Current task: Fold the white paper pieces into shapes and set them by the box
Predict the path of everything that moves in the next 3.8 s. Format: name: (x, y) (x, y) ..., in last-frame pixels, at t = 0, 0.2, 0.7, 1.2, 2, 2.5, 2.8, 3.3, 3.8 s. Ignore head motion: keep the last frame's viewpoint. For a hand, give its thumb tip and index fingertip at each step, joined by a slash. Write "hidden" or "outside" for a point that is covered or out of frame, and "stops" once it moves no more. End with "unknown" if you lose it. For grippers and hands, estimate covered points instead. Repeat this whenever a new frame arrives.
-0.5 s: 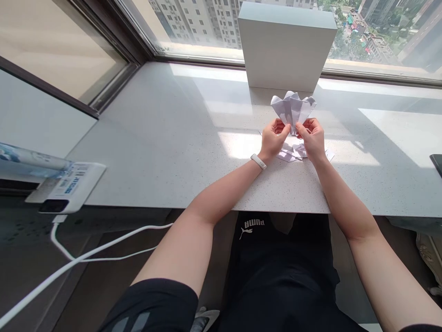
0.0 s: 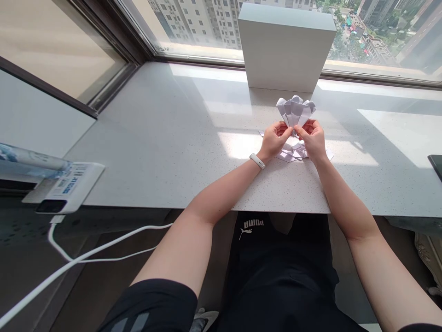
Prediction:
left hand: (296, 127)/(293, 126) (297, 127)/(295, 129) (297, 128)/(295, 132) (296, 131)/(296, 134) (295, 125)/(293, 134) (295, 126)/(293, 136) (294, 127)/(292, 136) (292, 125)/(290, 134) (289, 123)/(292, 126)
right hand: (291, 124)/(300, 123) (290, 125)/(300, 124) (294, 122)/(304, 122) (295, 123)/(306, 121) (291, 124)/(301, 124) (293, 125)/(300, 123) (294, 125)/(299, 123) (289, 126)/(295, 127) (287, 127)/(292, 130)

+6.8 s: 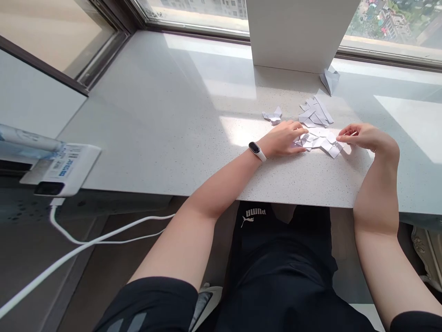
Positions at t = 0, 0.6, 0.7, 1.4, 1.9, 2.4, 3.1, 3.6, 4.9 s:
square folded paper: (308, 138) (308, 137) (307, 137) (296, 108) (281, 104) (284, 104) (287, 107) (288, 110) (303, 120)
square folded paper: (321, 137) (321, 137) (321, 137) (321, 137) (321, 137) (321, 137) (316, 140) (314, 134) (307, 121)
left hand: (303, 150)/(307, 136) (303, 140)/(302, 134) (302, 140)/(302, 134) (293, 104)/(296, 101) (282, 91)/(279, 94) (289, 93)/(286, 95) (282, 90)/(283, 98) (280, 98)/(283, 98) (301, 107)/(303, 112)
right hand: (330, 138)/(340, 138) (327, 134)/(332, 137) (327, 134)/(333, 137) (328, 134)/(337, 136) (322, 132)/(329, 134) (319, 127)/(323, 132) (320, 143)/(325, 135) (315, 134)/(324, 130) (310, 117)/(314, 117)

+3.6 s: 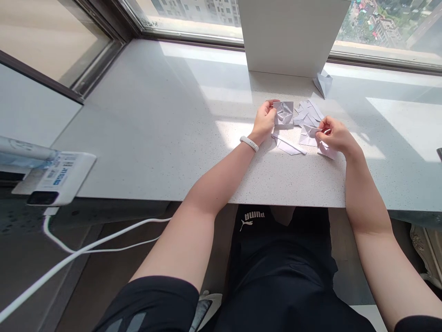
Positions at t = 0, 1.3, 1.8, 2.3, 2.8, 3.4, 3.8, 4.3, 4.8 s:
square folded paper: (284, 113) (299, 122) (302, 123) (296, 118) (291, 114) (291, 116) (292, 117) stops
square folded paper: (309, 136) (302, 123) (303, 124) hidden hidden hidden hidden hidden hidden
square folded paper: (327, 151) (327, 151) (327, 151) (327, 151) (329, 149) (320, 145) (306, 126) (298, 119) hidden
left hand: (276, 101)/(279, 102) (296, 110)/(298, 114) (297, 118)/(299, 121) (292, 113)/(292, 120) (288, 104)/(287, 111) (289, 106)/(287, 114) (288, 109)/(287, 115) (291, 106)/(290, 113) (286, 104)/(289, 113)
right hand: (311, 136)/(319, 132) (306, 119)/(310, 120) (303, 117)/(310, 109) (323, 134)/(330, 129) (317, 150)/(329, 142) (310, 136)/(324, 134) (310, 124)/(320, 122) (300, 121)/(310, 123) (299, 121)/(307, 122)

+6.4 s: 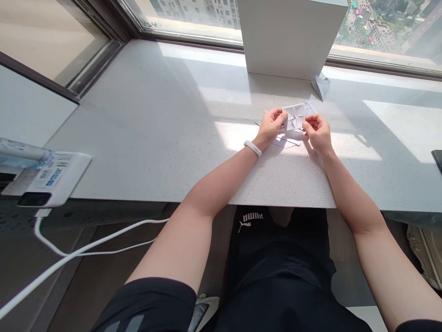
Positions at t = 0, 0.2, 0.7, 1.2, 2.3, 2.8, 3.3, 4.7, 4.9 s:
square folded paper: (295, 118) (321, 104) (344, 91) stops
folded paper boat: (287, 143) (287, 143) (287, 143) (287, 143) (287, 143) (288, 137) (293, 116) (289, 112) (287, 118)
folded paper boat: hidden hidden hidden hidden (308, 116) (308, 116) (307, 119) (314, 95) (297, 112)
left hand: (291, 107)/(289, 113) (294, 115)/(293, 115) (296, 123)/(297, 120) (296, 122)/(297, 121) (270, 106)/(272, 106) (280, 109)/(280, 116) (283, 108)/(278, 114) (277, 104)/(278, 106) (278, 107)/(279, 109)
right hand: (298, 121)/(304, 122) (322, 107)/(330, 111) (354, 100)/(356, 93) (346, 103)/(352, 103) (289, 138)/(292, 137) (292, 143)/(298, 139) (304, 119)/(307, 113) (310, 108)/(313, 102) (304, 115)/(307, 108)

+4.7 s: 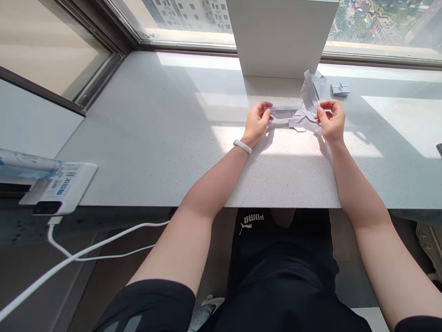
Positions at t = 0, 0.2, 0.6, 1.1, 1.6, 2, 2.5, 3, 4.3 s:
folded paper boat: (284, 113) (282, 118) (288, 120) (291, 120) (293, 121) (292, 118) (291, 117) (290, 119) (292, 122)
folded paper boat: (310, 93) (294, 112) (291, 116) (292, 120) hidden hidden hidden hidden hidden
folded paper boat: (309, 110) (309, 110) (309, 110) (309, 110) (309, 110) (309, 110) (309, 110) (299, 101) (292, 122)
left hand: (273, 105)/(274, 107) (275, 108)/(276, 110) (277, 110)/(279, 107) (277, 119)/(284, 114) (281, 120)/(284, 116) (278, 115)/(282, 113) stops
right hand: (306, 107)/(310, 100) (301, 114)/(304, 107) (304, 118)/(304, 115) unknown

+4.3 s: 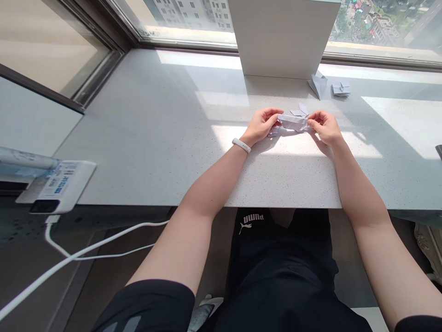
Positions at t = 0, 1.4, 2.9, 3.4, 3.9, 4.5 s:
folded paper boat: (293, 122) (295, 121) (333, 116) (329, 114) (303, 113) (297, 124)
left hand: (281, 114)/(283, 114) (276, 120)/(284, 118) (283, 123)/(287, 118) (284, 124)/(287, 121) (285, 120)/(288, 104) (283, 124)/(288, 122)
right hand: (302, 122)/(308, 121) (302, 124)/(309, 119) (344, 101)/(349, 109) (336, 110)/(344, 107) (310, 108)/(316, 98) (304, 124)/(307, 118)

